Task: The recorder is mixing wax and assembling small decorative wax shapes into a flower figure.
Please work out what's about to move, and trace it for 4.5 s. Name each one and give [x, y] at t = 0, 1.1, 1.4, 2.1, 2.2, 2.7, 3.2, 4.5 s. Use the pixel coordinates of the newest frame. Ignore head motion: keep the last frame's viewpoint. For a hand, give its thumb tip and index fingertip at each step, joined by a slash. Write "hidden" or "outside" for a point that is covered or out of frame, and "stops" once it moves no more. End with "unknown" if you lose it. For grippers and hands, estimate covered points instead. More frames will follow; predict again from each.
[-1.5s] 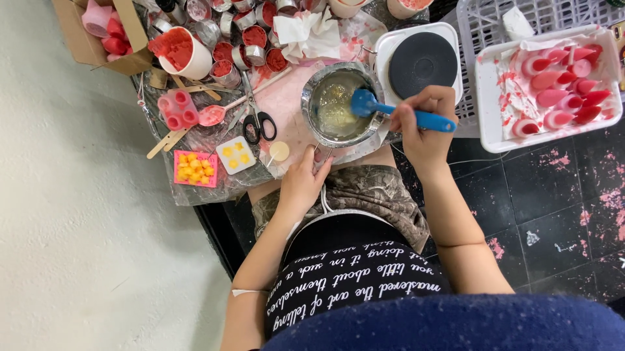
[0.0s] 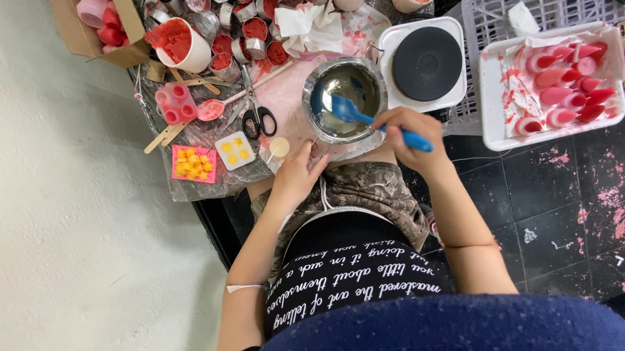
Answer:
blue silicone spatula: [379, 123] [386, 108] [379, 117] [385, 97] [368, 114] [386, 102] [394, 98] [384, 104]
right hand: [386, 124]/[387, 130] [392, 96]/[382, 109] [377, 115]/[377, 122] [381, 90]/[380, 102] [366, 109]/[368, 120] [394, 124]/[389, 113] [398, 106]/[400, 101] [385, 97]/[380, 106]

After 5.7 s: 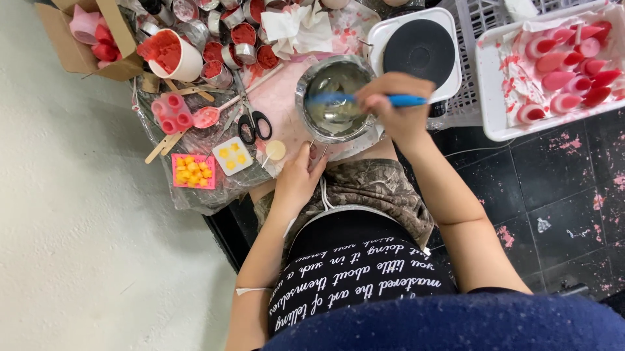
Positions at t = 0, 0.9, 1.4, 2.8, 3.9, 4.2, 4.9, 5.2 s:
blue silicone spatula: [366, 99] [387, 104] [383, 107] [364, 49] [345, 22] [318, 36] [326, 32] [326, 32]
steel melting pot with wire handle: [336, 99] [345, 100] [339, 100] [314, 69] [323, 60] [322, 59] stops
left hand: [326, 158]/[313, 150] [328, 159]/[314, 153] [328, 159]/[314, 151] [325, 132]/[308, 134] [334, 124]/[303, 123] [332, 127]/[301, 117] [335, 136]/[297, 116] [296, 181]/[293, 178]
right hand: [369, 91]/[363, 97] [370, 112]/[388, 105] [378, 108]/[384, 108] [357, 38]/[362, 36] [362, 4]/[355, 7] outside [339, 50]/outside [276, 114]/[270, 111]

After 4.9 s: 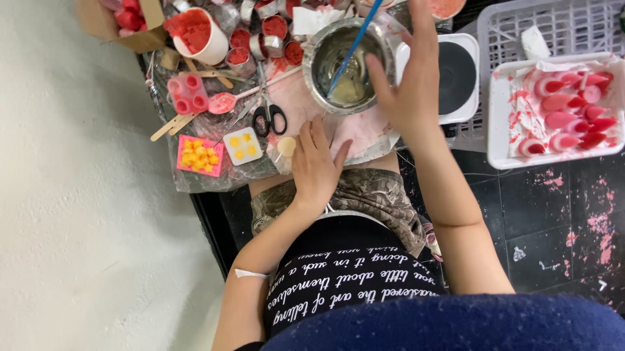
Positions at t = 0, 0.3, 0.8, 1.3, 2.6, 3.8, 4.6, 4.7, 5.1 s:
small round cream candle with wick: [286, 146] [286, 146] [286, 146] [286, 146] [288, 146] [342, 94] stops
thin metal palette knife: [245, 108] [245, 108] [245, 108] [258, 101] [357, 83] [385, 91] stops
left hand: [349, 141]/[316, 116] [303, 181]/[301, 177] [244, 115]/[237, 112] [261, 118]/[252, 114] [295, 156]/[279, 132] [348, 111]/[322, 66] [349, 114]/[335, 63] [348, 114]/[334, 62] [348, 115]/[328, 66]
right hand: [373, 59]/[416, 9] [301, 111]/[296, 107] [333, 113]/[323, 100] [316, 132]/[306, 121] [367, 77]/[369, 76] [408, 97]/[412, 93] [408, 95]/[408, 89] [407, 95]/[408, 90] [409, 99]/[412, 95]

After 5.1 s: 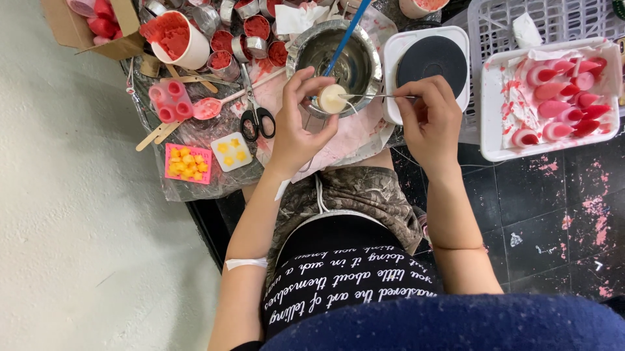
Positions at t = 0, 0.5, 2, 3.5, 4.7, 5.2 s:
small round cream candle with wick: [332, 98] [323, 103] [298, 104] [332, 92] [332, 92] [324, 97]
thin metal palette knife: [374, 96] [370, 103] [348, 91] [372, 90] [371, 92] [365, 97]
left hand: [337, 117]/[313, 69] [340, 105]/[304, 74] [307, 116]/[272, 88] [338, 108]/[307, 68] [343, 106]/[302, 68] [343, 107]/[302, 73]
right hand: [399, 97]/[402, 94] [384, 108]/[384, 105] [355, 87]/[358, 85] [389, 93]/[389, 89] [389, 98]/[391, 94] [384, 102]/[388, 99]

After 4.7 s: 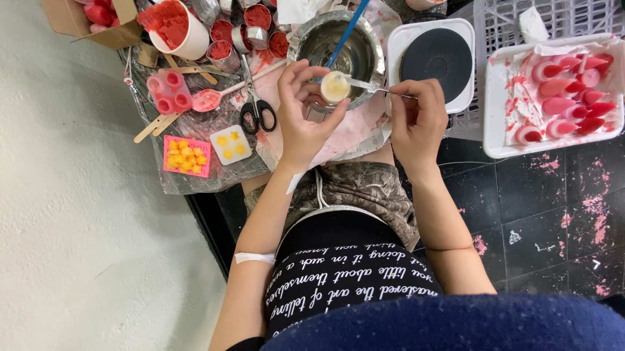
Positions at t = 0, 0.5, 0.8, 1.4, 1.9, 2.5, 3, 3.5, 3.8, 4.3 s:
small round cream candle with wick: [335, 87] [327, 92] [323, 92] [322, 87] [331, 89] [329, 99] [335, 112] [335, 111] [334, 109] [328, 106]
thin metal palette knife: [376, 88] [370, 94] [368, 101] [362, 95] [367, 93] [376, 94] [372, 101] [373, 101] [373, 91] [371, 95]
left hand: [346, 102]/[305, 62] [346, 103]/[304, 67] [341, 93]/[303, 66] [339, 92]/[294, 63] [341, 106]/[298, 65] [329, 114]/[299, 66] [329, 129]/[321, 74] [331, 129]/[319, 74] [333, 129]/[315, 73] [330, 125]/[304, 73]
right hand: [394, 94]/[397, 91] [389, 98]/[393, 96] [381, 107]/[385, 104] [381, 107]/[384, 104] [390, 102]/[393, 98] [403, 94]/[406, 93] [395, 97]/[396, 94] [398, 96]/[398, 92] [403, 92]/[402, 88] [398, 94]/[398, 90]

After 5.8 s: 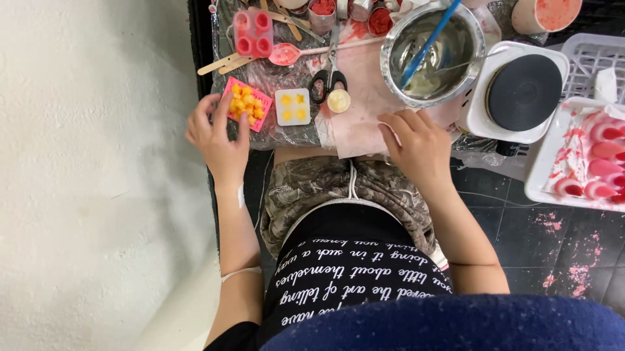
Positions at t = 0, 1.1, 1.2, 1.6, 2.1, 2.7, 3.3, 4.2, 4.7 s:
small yellow wax piece: hidden [313, 125] [317, 126] [328, 111] [333, 102] [334, 102] stops
left hand: [247, 116]/[232, 97] [312, 129]/[308, 112] [316, 132]/[314, 112] [327, 118]/[326, 102] [327, 106]/[326, 74] [331, 106]/[330, 75] [331, 106]/[331, 78] [331, 105]/[331, 79] [337, 113]/[334, 77]
right hand: [381, 126]/[383, 119] [331, 142]/[324, 119] [331, 142]/[324, 120] [345, 132]/[346, 112] [347, 128]/[349, 107] [345, 123]/[341, 106] [345, 124]/[342, 105] [346, 126]/[343, 105] [348, 125]/[348, 103]

